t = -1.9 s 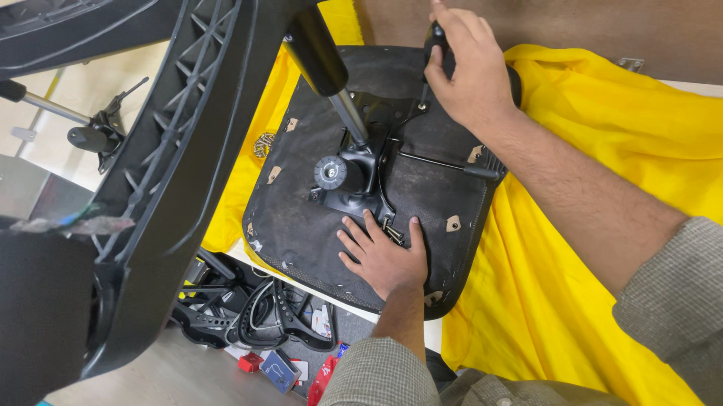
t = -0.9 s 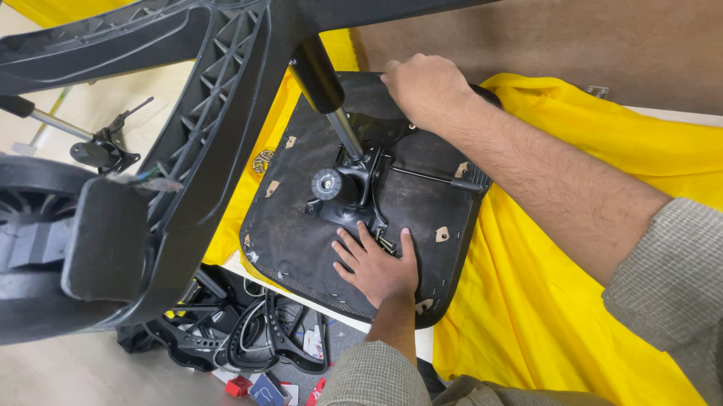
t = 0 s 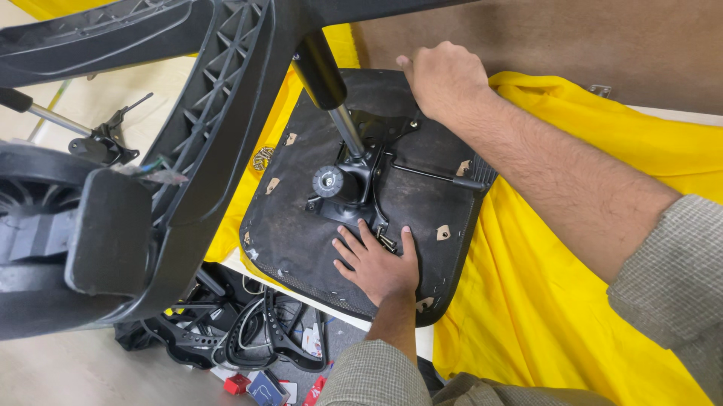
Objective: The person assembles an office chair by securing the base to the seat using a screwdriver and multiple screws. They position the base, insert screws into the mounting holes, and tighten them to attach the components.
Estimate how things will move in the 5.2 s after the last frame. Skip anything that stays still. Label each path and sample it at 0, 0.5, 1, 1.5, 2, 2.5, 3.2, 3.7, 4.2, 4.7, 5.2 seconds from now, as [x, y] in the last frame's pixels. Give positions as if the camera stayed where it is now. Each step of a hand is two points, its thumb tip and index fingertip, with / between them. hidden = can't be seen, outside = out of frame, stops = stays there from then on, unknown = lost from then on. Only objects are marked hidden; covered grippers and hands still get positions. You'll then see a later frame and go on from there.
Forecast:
black and yellow screwdriver: [415, 108] [415, 109] [414, 108] [412, 110] [412, 102] [412, 93] [410, 91] [408, 89] [406, 89] [406, 87] [401, 73]
right hand: [402, 70]/[424, 67] [401, 70]/[418, 56] [404, 73]/[413, 52] [406, 79]/[403, 43] [402, 92]/[399, 47] [396, 78]/[403, 33] [403, 87]/[401, 42] [393, 88]/[406, 27] [393, 89]/[394, 36] [394, 81]/[414, 37] [401, 76]/[395, 27]

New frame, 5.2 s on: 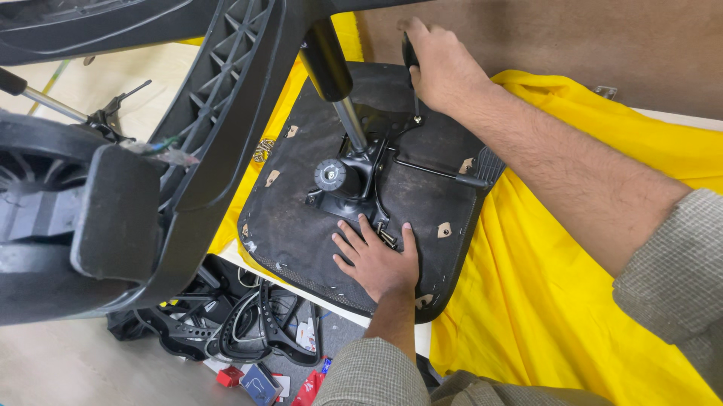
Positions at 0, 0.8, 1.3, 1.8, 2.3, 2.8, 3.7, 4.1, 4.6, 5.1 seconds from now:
black and yellow screwdriver: [411, 65] [398, 80] [415, 99] [412, 100] [420, 86] [418, 84] [409, 62] [408, 66] [414, 88] [419, 86]
left hand: [405, 229]/[358, 218] [408, 227]/[361, 216] [408, 223]/[355, 213] [389, 233]/[367, 215] [416, 231]/[402, 201] [435, 189]/[419, 115] [442, 149]/[413, 113] [439, 152]/[415, 112] stops
right hand: [411, 68]/[408, 17] [395, 88]/[406, 75] [401, 66]/[403, 58] [402, 64]/[408, 62] [415, 62]/[426, 59] [414, 59]/[427, 50] [410, 75]/[411, 30] [403, 66]/[406, 22] [407, 57]/[413, 29] [416, 56]/[428, 41]

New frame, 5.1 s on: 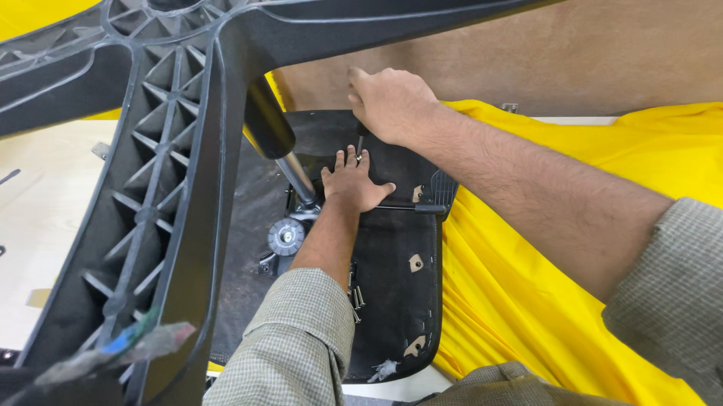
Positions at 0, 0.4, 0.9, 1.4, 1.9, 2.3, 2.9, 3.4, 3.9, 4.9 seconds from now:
black and yellow screwdriver: [361, 129] [368, 128] [370, 127] [369, 111] [364, 121] [362, 109] [357, 107] [358, 118] [366, 115] [423, 145]
silver screw: [358, 159] [358, 159] [360, 159] [359, 158] [359, 157] [357, 157] [357, 156] [357, 151] [356, 156] [346, 222]
left hand: [392, 188]/[362, 149] [390, 189]/[364, 150] [391, 191]/[364, 151] [391, 191]/[363, 150] [390, 190]/[364, 149] [387, 189]/[362, 149] [387, 188]/[363, 148] [386, 188]/[362, 149] [385, 188]/[361, 149] [354, 236]/[357, 225]
right hand: [352, 100]/[361, 83] [353, 98]/[380, 94] [357, 101]/[374, 81] [369, 119]/[346, 84] [364, 100]/[359, 60] [350, 99]/[364, 71] [358, 121]/[341, 73] [362, 127]/[347, 95] [363, 123]/[363, 105] [447, 124]/[458, 109]

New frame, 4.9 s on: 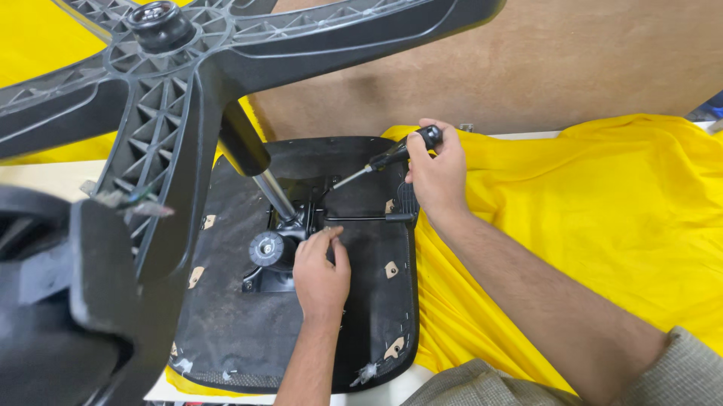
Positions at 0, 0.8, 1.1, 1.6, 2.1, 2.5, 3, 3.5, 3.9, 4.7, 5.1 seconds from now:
black and yellow screwdriver: [393, 155] [379, 199] [385, 207] [381, 217] [387, 175] [341, 147] [292, 142] [282, 137] [280, 135] [244, 130] [225, 128]
silver screw: [329, 229] [337, 266] [334, 271] [339, 264] stops
left hand: [336, 241]/[339, 231] [346, 274]/[343, 269] [340, 272]/[336, 269] [330, 262]/[329, 262] [332, 264]/[330, 264] [314, 242]/[311, 235] [236, 196]/[238, 196] [277, 198]/[268, 183] [275, 199]/[270, 184] [256, 139]/[240, 124] [248, 134]/[226, 123]
right hand: [411, 134]/[420, 122] [385, 178]/[394, 159] [386, 189]/[397, 169] [387, 207]/[399, 185] [398, 171]/[412, 150] [348, 149]/[357, 129] [293, 143]/[299, 127] [280, 140]/[284, 120] [276, 137]/[279, 117] [257, 140]/[228, 107] [336, 203]/[326, 161]

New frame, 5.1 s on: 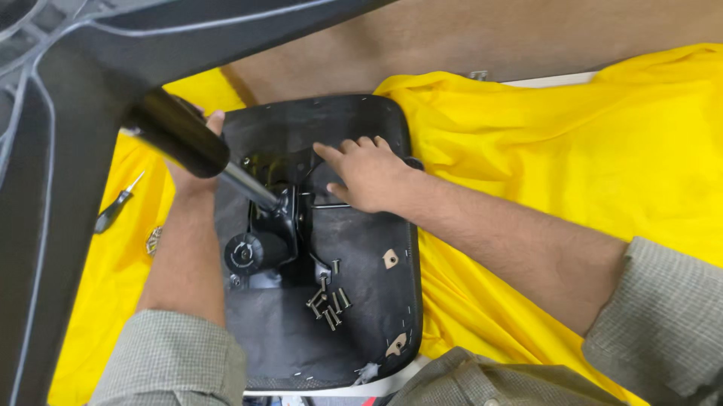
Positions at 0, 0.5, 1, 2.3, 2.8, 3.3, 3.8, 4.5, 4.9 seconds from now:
black and yellow screwdriver: [194, 111] [207, 117] [185, 97] hidden hidden [224, 92] [233, 98] [225, 98] [220, 99]
left hand: [222, 115]/[195, 103] [210, 114]/[205, 107] [204, 98]/[157, 87] [169, 85]/[176, 81] [211, 82]/[190, 78] [245, 106]/[221, 85] [202, 89]/[215, 88] [262, 191]/[257, 198] [277, 199]/[268, 218]
right hand: [333, 192]/[317, 142] [357, 186]/[366, 167] [352, 186]/[367, 172] [352, 183]/[372, 176] [356, 182]/[375, 175] [331, 151]/[330, 125] [222, 102]/[210, 75] [208, 121]/[209, 114] [213, 111]/[202, 71]

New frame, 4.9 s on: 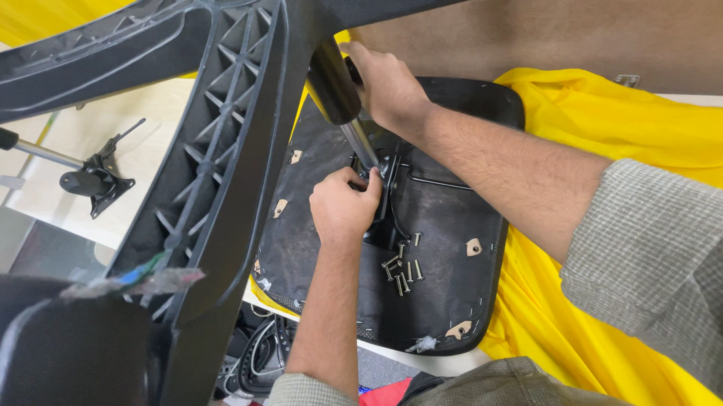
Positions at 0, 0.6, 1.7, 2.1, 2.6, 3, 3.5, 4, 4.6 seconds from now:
black and yellow screwdriver: [352, 72] [350, 70] [356, 86] [358, 91] [354, 90] [358, 91] stops
left hand: [376, 171]/[363, 188] [365, 169]/[351, 186] [362, 169]/[354, 184] stops
right hand: [344, 82]/[344, 46] [339, 75]/[330, 58] [349, 91]/[347, 57] [349, 64]/[367, 55] [351, 81]/[362, 68] [353, 85]/[357, 55] [350, 79]/[360, 75] [341, 97]/[328, 67] [366, 84]/[346, 75]

